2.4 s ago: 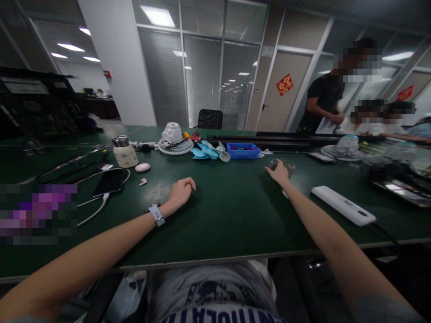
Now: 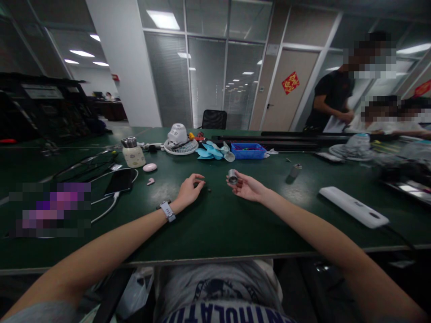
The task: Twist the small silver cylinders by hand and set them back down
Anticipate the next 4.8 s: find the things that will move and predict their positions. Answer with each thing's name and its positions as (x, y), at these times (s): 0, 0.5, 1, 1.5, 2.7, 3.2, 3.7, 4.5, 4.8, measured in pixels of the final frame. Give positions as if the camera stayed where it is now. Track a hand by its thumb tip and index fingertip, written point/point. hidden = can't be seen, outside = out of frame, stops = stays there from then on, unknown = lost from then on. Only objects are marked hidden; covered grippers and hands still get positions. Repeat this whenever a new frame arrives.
small silver cylinder: (232, 177) (273, 165) stops
small silver cylinder: (296, 170) (296, 170) (296, 170) (296, 170) hidden hidden hidden (284, 160) (222, 179)
small dark screw: (209, 189) (209, 189) (209, 189) (209, 191) (275, 160) (276, 159) hidden hidden hidden
left hand: (204, 182)/(203, 178) (204, 183)/(203, 179) (203, 182)/(202, 179) (202, 183)/(201, 179) (203, 184)/(202, 179) (202, 184)/(202, 179) (203, 185)/(202, 179) (203, 180)/(205, 189) (200, 180)/(205, 187)
right hand: (235, 171)/(230, 176) (268, 165)/(274, 160) (247, 168)/(248, 158) (213, 194)/(207, 194) (277, 159)/(276, 156) (277, 158)/(277, 154) (281, 157)/(283, 154) (274, 163)/(279, 156) (218, 188)/(217, 174)

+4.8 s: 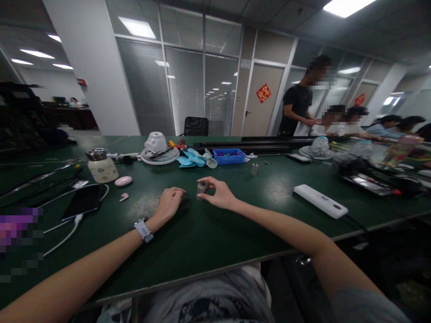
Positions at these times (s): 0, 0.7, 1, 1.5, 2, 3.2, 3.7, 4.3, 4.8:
small silver cylinder: (202, 188) (200, 195) (199, 197) (207, 191) hidden hidden (266, 171) stops
small dark screw: hidden hidden hidden (191, 200) (191, 200) (191, 200) (192, 202) (266, 162) (266, 164)
left hand: (182, 190)/(187, 197) (202, 188)/(196, 181) (192, 187)/(187, 180) (191, 192)/(187, 186) (191, 193)/(188, 188) (183, 185)/(181, 186) (182, 184)/(180, 187) (184, 186)/(182, 188) (185, 187)/(182, 188)
right hand: (200, 197)/(199, 182) (197, 205)/(199, 185) (198, 205)/(199, 188) (208, 190)/(204, 189) unknown

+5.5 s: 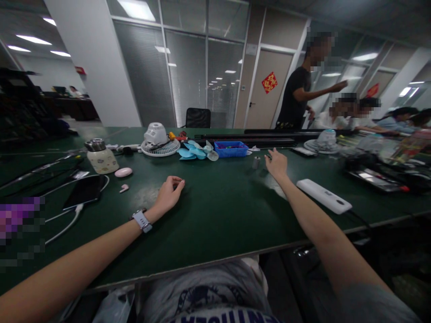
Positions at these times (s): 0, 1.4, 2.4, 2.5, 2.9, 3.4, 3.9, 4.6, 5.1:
small silver cylinder: (256, 162) (199, 192) (201, 190) (207, 186) (214, 184) (213, 186) (232, 164) (255, 162) (253, 163)
small dark screw: hidden hidden (190, 193) (190, 193) (190, 193) (190, 193) (190, 193) (190, 193) (204, 180)
left hand: (184, 181)/(181, 181) (200, 186)/(193, 176) (186, 183)/(183, 181) (186, 183)/(183, 181) (185, 183)/(183, 181) (185, 183)/(183, 181) (186, 184)/(183, 182) (184, 182)/(183, 181) (181, 179)/(180, 180)
right hand: (265, 157)/(267, 151) (197, 200)/(197, 173) (200, 190)/(199, 188) (207, 181)/(204, 184) (214, 179)/(211, 182) (215, 180)/(209, 183) (227, 172)/(230, 162) (250, 165)/(260, 154) (187, 213)/(182, 196)

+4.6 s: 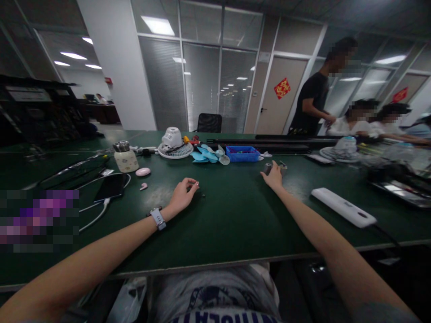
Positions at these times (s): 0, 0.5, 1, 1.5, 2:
small dark screw: (203, 196) (217, 183) (229, 173) (250, 167) (267, 163)
right hand: (262, 170)/(272, 160) (201, 214)/(196, 198) (234, 177)/(229, 173) unknown

